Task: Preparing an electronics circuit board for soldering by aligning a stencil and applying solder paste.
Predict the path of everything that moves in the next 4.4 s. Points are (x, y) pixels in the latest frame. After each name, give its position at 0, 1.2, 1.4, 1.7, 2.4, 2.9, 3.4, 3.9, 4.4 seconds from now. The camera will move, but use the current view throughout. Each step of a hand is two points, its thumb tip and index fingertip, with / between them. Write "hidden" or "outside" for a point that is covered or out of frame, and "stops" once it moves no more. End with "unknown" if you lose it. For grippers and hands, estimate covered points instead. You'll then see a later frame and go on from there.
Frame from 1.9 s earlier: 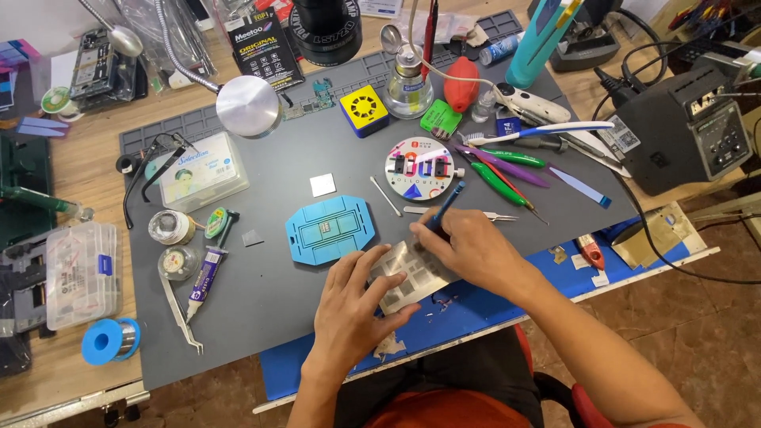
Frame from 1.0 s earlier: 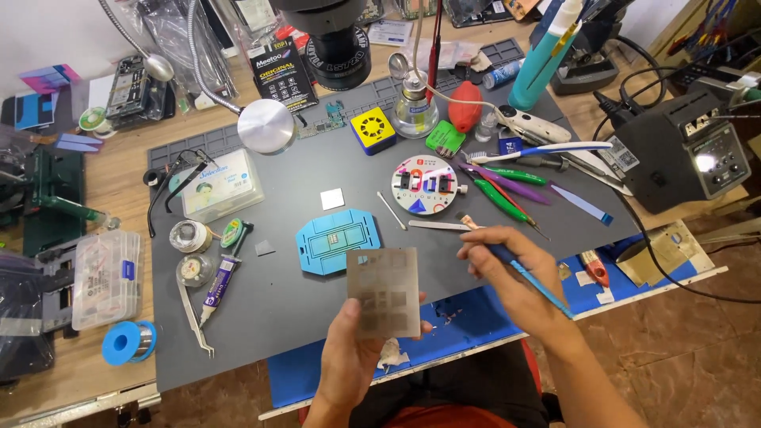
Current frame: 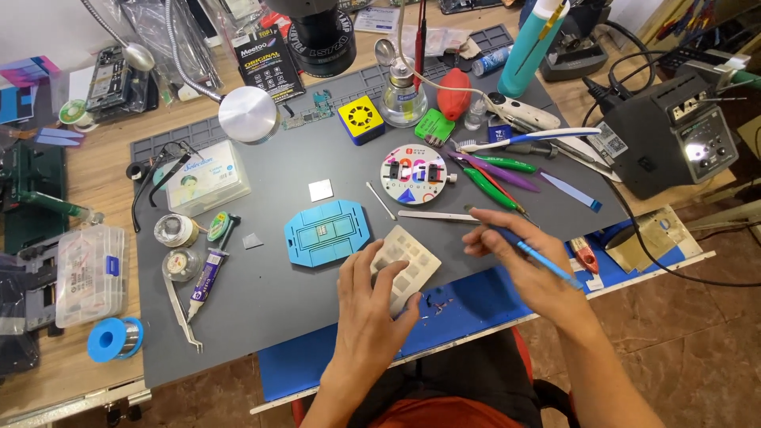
small blue-handled brush: (526, 248) (456, 244) (450, 245) (448, 245) (449, 256) (454, 252) (461, 250) (463, 255) (464, 270)
right hand: (485, 235)/(469, 215) (427, 264)/(430, 267) (424, 266)/(432, 272) (422, 256)/(432, 264) (417, 260)/(417, 257) (425, 258)/(423, 255) (426, 254)/(426, 254) (431, 262)/(428, 259) (427, 268)/(424, 265)

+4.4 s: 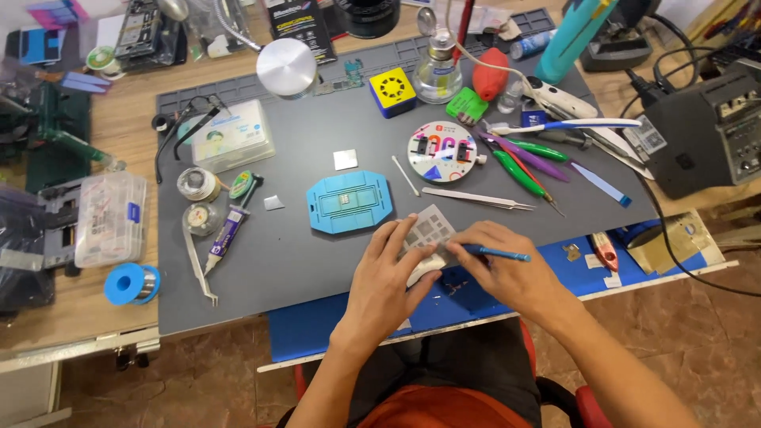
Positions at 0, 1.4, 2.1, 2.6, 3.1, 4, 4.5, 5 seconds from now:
square metal solder stencil: (428, 239) (430, 238) (431, 236) (430, 241) (431, 239) (436, 246) (413, 261) (418, 263)
small blue-handled brush: (487, 251) (495, 235) (477, 259) (501, 224) (550, 213) (547, 228) (539, 234) (486, 246)
left hand: (438, 270)/(433, 247) (438, 269)/(424, 248) (437, 270)/(425, 247) (440, 270)/(425, 249) (439, 273)/(424, 247) (421, 248)/(419, 236) (391, 242)/(396, 238) (409, 247)/(403, 229)
right hand: (450, 245)/(447, 243) (455, 235)/(456, 235) (443, 257)/(441, 255) (461, 226)/(461, 222) (497, 205)/(494, 207) (494, 218)/(488, 205) (483, 230)/(475, 222) (443, 248)/(439, 244)

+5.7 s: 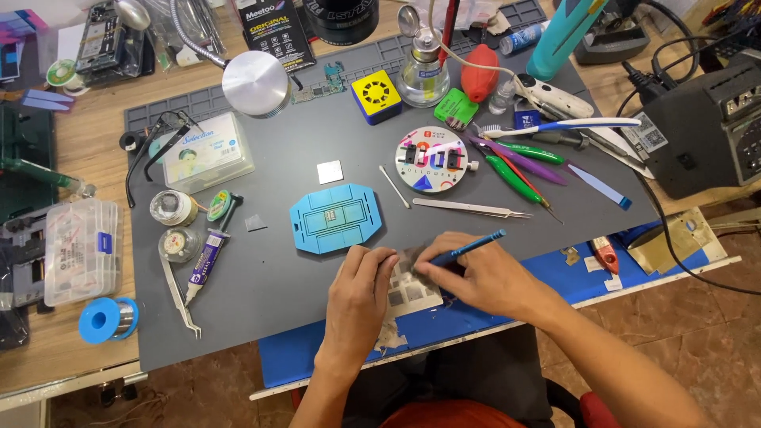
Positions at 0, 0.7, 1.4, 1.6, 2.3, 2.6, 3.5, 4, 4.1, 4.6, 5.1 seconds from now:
square metal solder stencil: (410, 285) (412, 285) (411, 283) (412, 285) (401, 269) (398, 265) (402, 264) (402, 264) (401, 265) (408, 275) (413, 282)
small blue-handled brush: (461, 250) (464, 233) (465, 238) (467, 239) (521, 224) (465, 55) outside outside (484, 1) (542, 82) (489, 249)
left hand: (392, 263)/(393, 253) (393, 265)/(393, 254) (393, 263)/(392, 253) (392, 263)/(393, 254) (370, 258)/(379, 242) (397, 275)/(379, 235) (414, 300)/(381, 232) (415, 300)/(382, 233) (415, 298)/(382, 233) (416, 307)/(393, 245) (418, 309)/(401, 249)
right hand: (421, 270)/(415, 267) (422, 248)/(419, 250) (423, 257)/(419, 259) (425, 262)/(423, 267) (484, 204)/(467, 160) (439, 55)/(441, 33) (452, 8)/(449, 17) (454, 10)/(451, 20) (453, 13)/(452, 22) (482, 95)/(477, 97) (448, 258)/(437, 262)

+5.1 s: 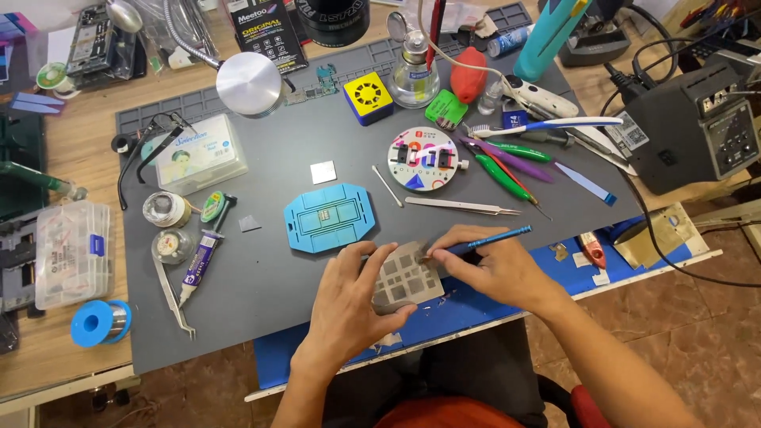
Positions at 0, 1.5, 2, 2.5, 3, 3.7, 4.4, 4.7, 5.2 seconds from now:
small blue-handled brush: (478, 244) (469, 227) (472, 234) (470, 241) (475, 232) (480, 222) (471, 232) (479, 233) (481, 236)
right hand: (438, 253)/(429, 258) (430, 236)/(425, 243) (433, 245)/(423, 249) (432, 255)/(425, 265) (431, 246)/(425, 256) (440, 231)/(435, 242) (431, 250)/(426, 259) (439, 244)/(432, 248) (439, 244)/(430, 245)

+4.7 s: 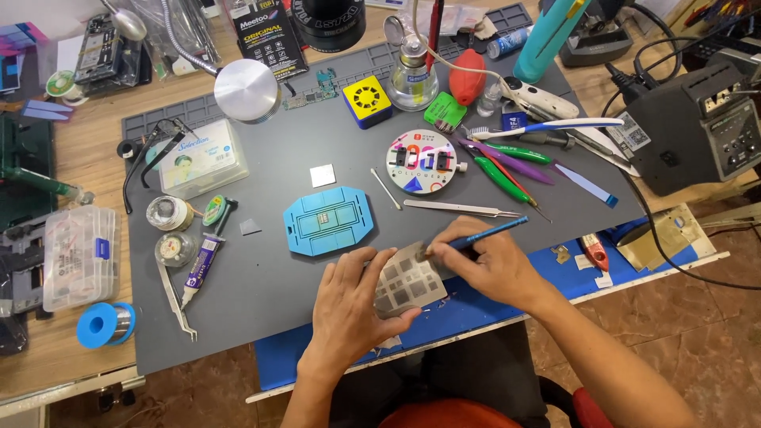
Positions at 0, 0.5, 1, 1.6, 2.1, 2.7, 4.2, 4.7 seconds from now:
square metal solder stencil: (408, 281) (407, 280) (382, 297) (406, 296) (405, 293) (406, 295) (406, 311) (306, 296)
small blue-handled brush: (476, 237) (478, 239) (543, 226) (459, 261) (451, 278) (456, 276) (450, 228) (450, 228)
left hand: (418, 308)/(391, 251) (417, 309)/(391, 251) (346, 306)/(415, 304) (408, 300)/(432, 288) (409, 300)/(435, 296) (410, 301)/(436, 297) (411, 320)/(438, 311) (311, 313)/(331, 305)
right hand: (436, 247)/(430, 251) (436, 248)/(427, 248) (496, 219)/(485, 215) (418, 266)/(414, 261) (407, 285)/(406, 282) (411, 283)/(408, 277) (412, 269)/(420, 270) (398, 343)/(392, 325)

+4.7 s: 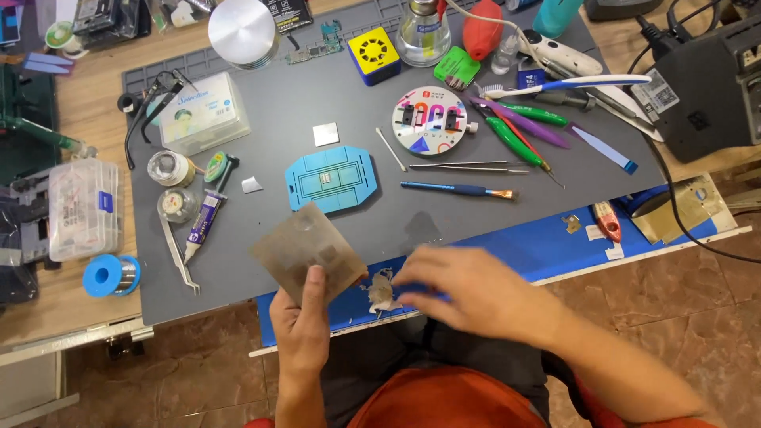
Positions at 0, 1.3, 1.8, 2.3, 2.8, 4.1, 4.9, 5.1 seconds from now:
square metal solder stencil: (308, 254) (380, 273) (385, 272) (387, 272) (378, 277) (292, 301) (311, 298) (325, 292)
crumpled white tissue: (380, 291) (419, 256) (404, 266) (395, 247) (420, 235) (418, 228) (413, 244) (414, 244)
left hand: (313, 271)/(334, 265) (345, 262)/(385, 226) (350, 258)/(388, 225) (352, 255)/(396, 237) (338, 260)/(381, 226) (241, 309)/(274, 252) (265, 304)/(300, 248) (275, 302)/(308, 246)
right hand: (400, 304)/(395, 287) (415, 251)/(402, 239) (407, 249)/(395, 247) (390, 235)/(387, 231) (416, 226)/(412, 210) (435, 247)/(407, 230) (415, 238)/(408, 224) (431, 251)/(423, 236)

